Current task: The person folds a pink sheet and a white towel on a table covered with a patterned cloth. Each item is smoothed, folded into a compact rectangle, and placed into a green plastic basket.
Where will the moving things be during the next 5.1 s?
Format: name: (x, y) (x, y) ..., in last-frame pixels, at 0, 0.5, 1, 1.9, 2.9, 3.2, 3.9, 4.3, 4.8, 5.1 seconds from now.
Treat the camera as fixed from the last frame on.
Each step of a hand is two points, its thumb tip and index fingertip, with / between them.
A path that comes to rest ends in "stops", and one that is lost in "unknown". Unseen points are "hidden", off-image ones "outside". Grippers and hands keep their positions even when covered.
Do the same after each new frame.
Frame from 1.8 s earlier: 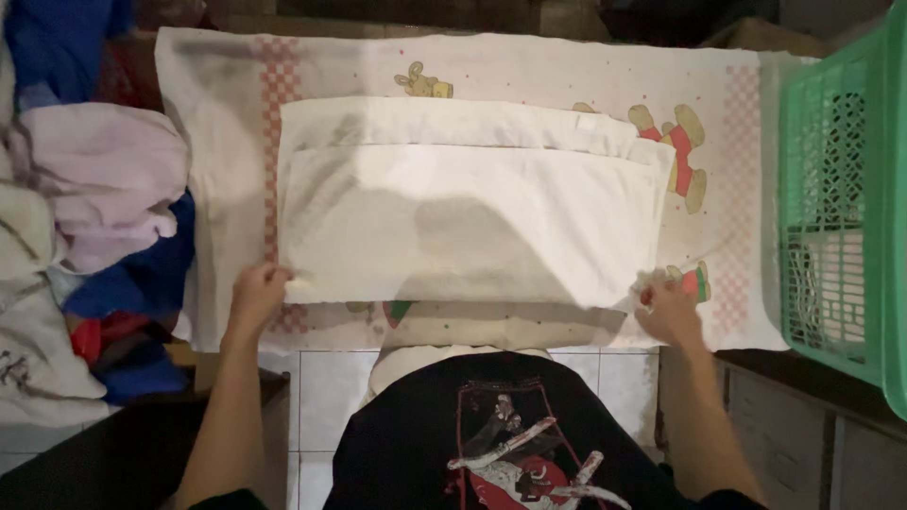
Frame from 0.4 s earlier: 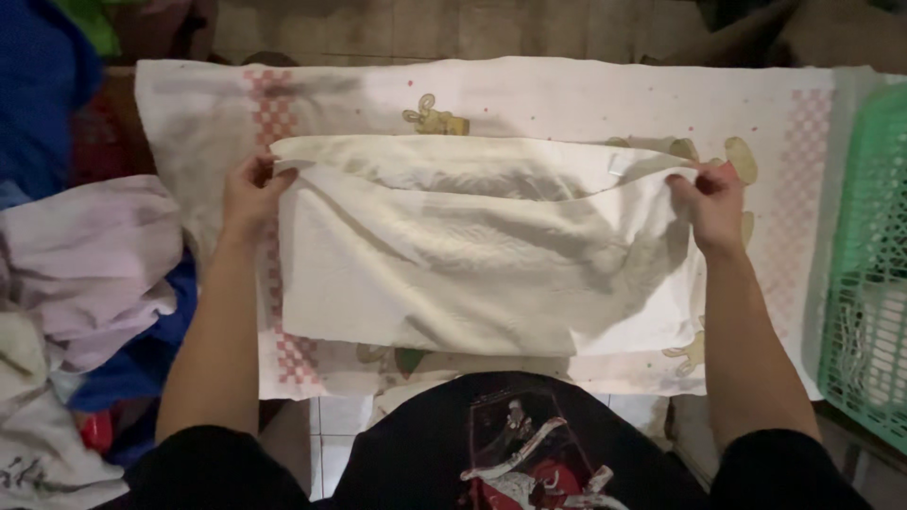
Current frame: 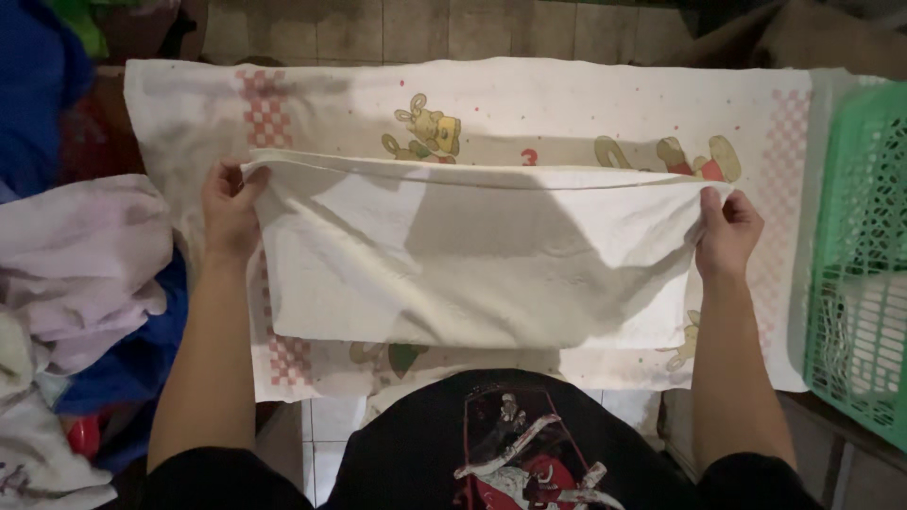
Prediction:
white towel: (485, 252) (484, 244) (479, 260) (494, 310) (477, 276) (471, 255) (472, 263) (476, 257) stops
left hand: (263, 173)/(249, 171) (277, 155)/(268, 149) (240, 235)/(241, 221) (285, 460)/(289, 446) (268, 283)/(268, 279) (291, 226)/(286, 220) (275, 145)/(276, 150) (294, 142)/(284, 128) (295, 112)/(290, 112) (303, 154)/(289, 129)
right hand: (706, 191)/(704, 193) (702, 175)/(706, 178) (719, 244)/(720, 241) (709, 473)/(701, 456) (701, 331)/(703, 318) (658, 273)/(663, 261) (698, 171)/(691, 174) (689, 170)/(696, 157) (711, 136)/(717, 132) (692, 149)/(701, 138)

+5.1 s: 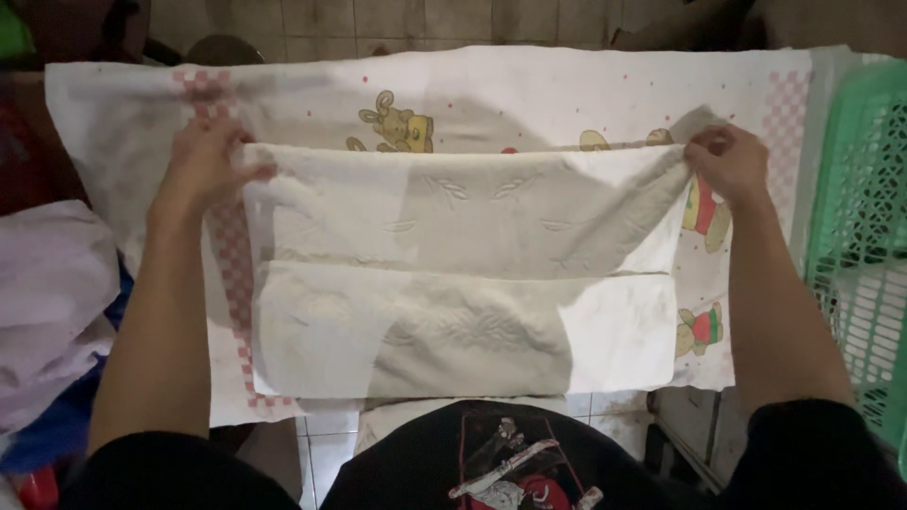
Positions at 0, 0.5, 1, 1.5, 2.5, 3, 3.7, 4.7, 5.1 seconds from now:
white towel: (465, 269) (461, 279) (420, 271) (357, 299) (430, 411) (419, 214) (427, 216) (449, 262) (453, 287)
left hand: (266, 171)/(247, 142) (215, 170)/(208, 166) outside outside outside (108, 9)/(82, 3) (199, 97)/(163, 96) (289, 395)/(275, 379) (290, 413)/(281, 408)
right hand: (690, 151)/(699, 138) (710, 159)/(712, 159) outside outside outside (717, 20)/(727, 11) (636, 130)/(662, 140) (588, 374)/(594, 365) (588, 398)/(585, 386)

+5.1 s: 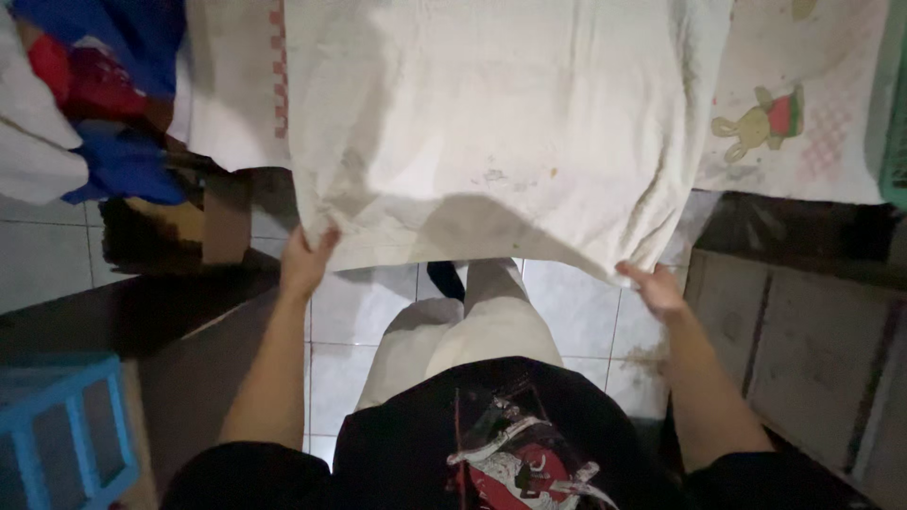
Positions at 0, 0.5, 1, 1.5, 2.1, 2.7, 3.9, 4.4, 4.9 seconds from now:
white towel: (499, 127) (495, 109) (474, 36) (479, 45) (493, 41) (483, 39) (501, 13) (498, 11) (485, 20)
left hand: (331, 231)/(322, 232) (269, 229)/(252, 219) (167, 74)/(165, 54) outside outside outside (288, 87)/(266, 75) (289, 87)/(256, 54) outside
right hand: (625, 265)/(623, 260) (705, 257)/(724, 238) (805, 131)/(798, 118) outside outside outside (569, 77)/(608, 24) (561, 73)/(604, 17) outside

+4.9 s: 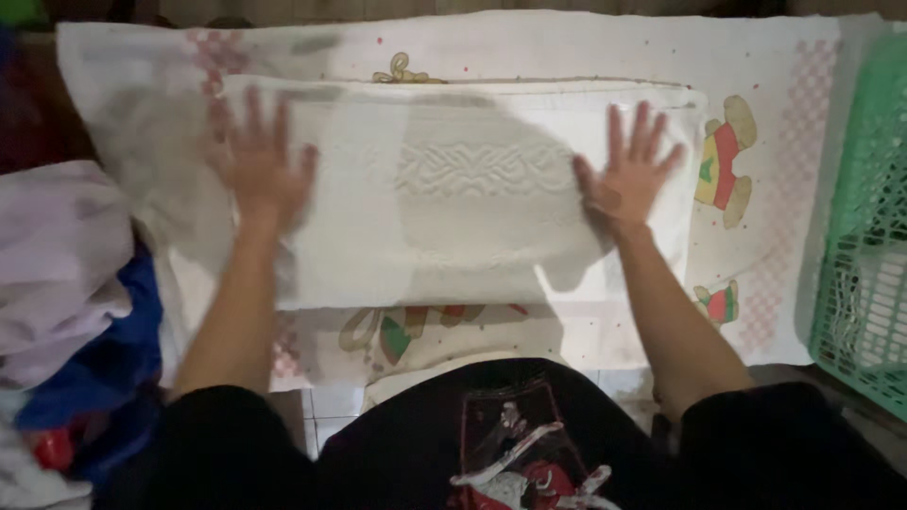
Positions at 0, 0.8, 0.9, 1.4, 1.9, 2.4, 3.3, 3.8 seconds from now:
white towel: (468, 193) (472, 189) (461, 187) (458, 188) (415, 172) (416, 176) (404, 178) (404, 178)
left hand: (313, 152)/(280, 97) (538, 179)/(537, 117) (541, 162)/(538, 98) (541, 159)/(538, 95) (522, 250)/(531, 209) (435, 190)/(461, 194) (433, 129)/(387, 85) (434, 236)/(408, 228)
right hand: (572, 154)/(614, 103) (674, 243)/(704, 239) (673, 238)/(687, 233) (663, 229)/(661, 210) (489, 226)/(502, 176) (439, 253)/(447, 202) (459, 274)/(473, 212) (468, 190)/(487, 133)

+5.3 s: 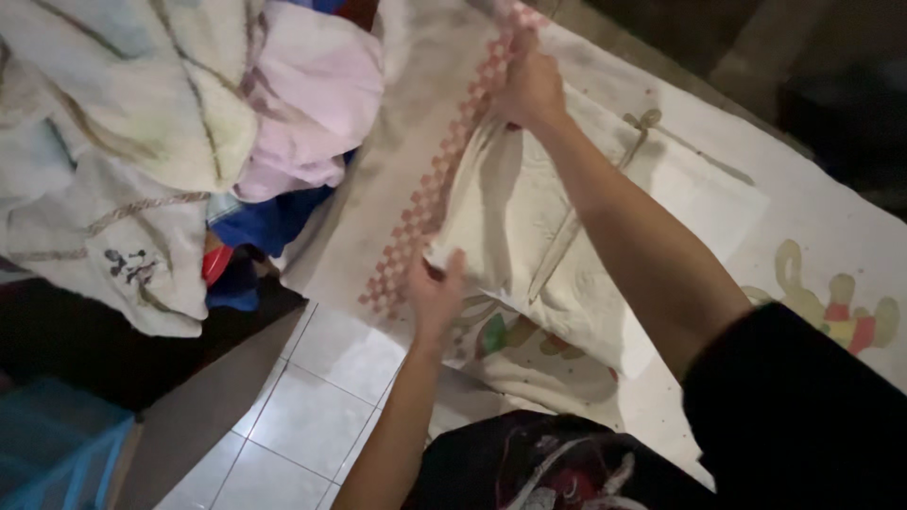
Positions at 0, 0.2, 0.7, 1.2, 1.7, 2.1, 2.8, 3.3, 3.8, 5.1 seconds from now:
white towel: (588, 227) (618, 238) (675, 267) (711, 276) (711, 276) (680, 295) (621, 341) outside outside outside
left hand: (462, 250)/(449, 234) (565, 362)/(556, 324) (680, 385)/(682, 349) (703, 363)/(717, 290) (609, 352)/(614, 310) (579, 331)/(564, 319) (539, 326)/(527, 311) (610, 431)/(610, 403) outside outside
right hand: (492, 69)/(509, 38) (627, 121)/(621, 95) (748, 242)/(789, 213) (710, 216)/(736, 183) (675, 210)/(734, 151) (722, 257)/(734, 240) (691, 380)/(684, 359) outside outside outside

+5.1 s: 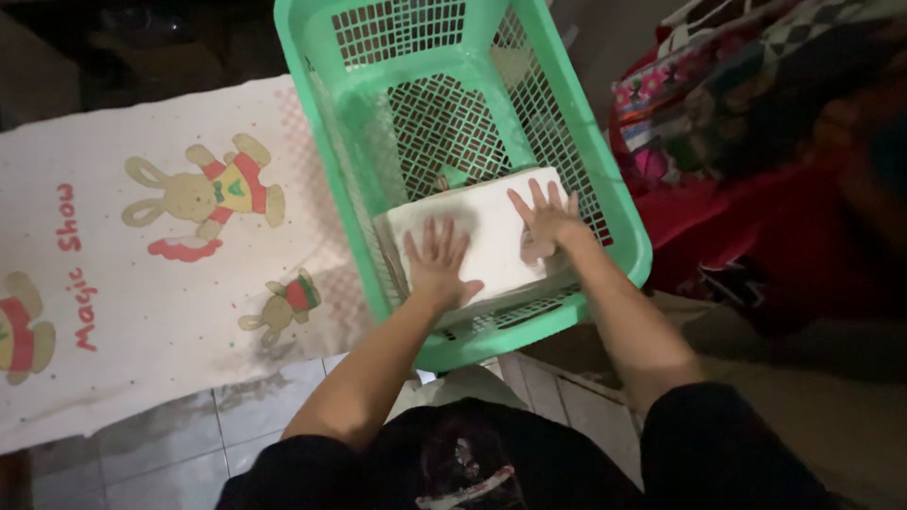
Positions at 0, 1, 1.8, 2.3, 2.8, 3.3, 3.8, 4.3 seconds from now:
white towel: (482, 244) (409, 252) hidden hidden hidden hidden hidden hidden
left hand: (484, 287)/(466, 232) (146, 506)/outside outside outside outside outside outside outside
right hand: (534, 260)/(514, 192) (219, 415)/(217, 413) outside outside outside outside outside outside

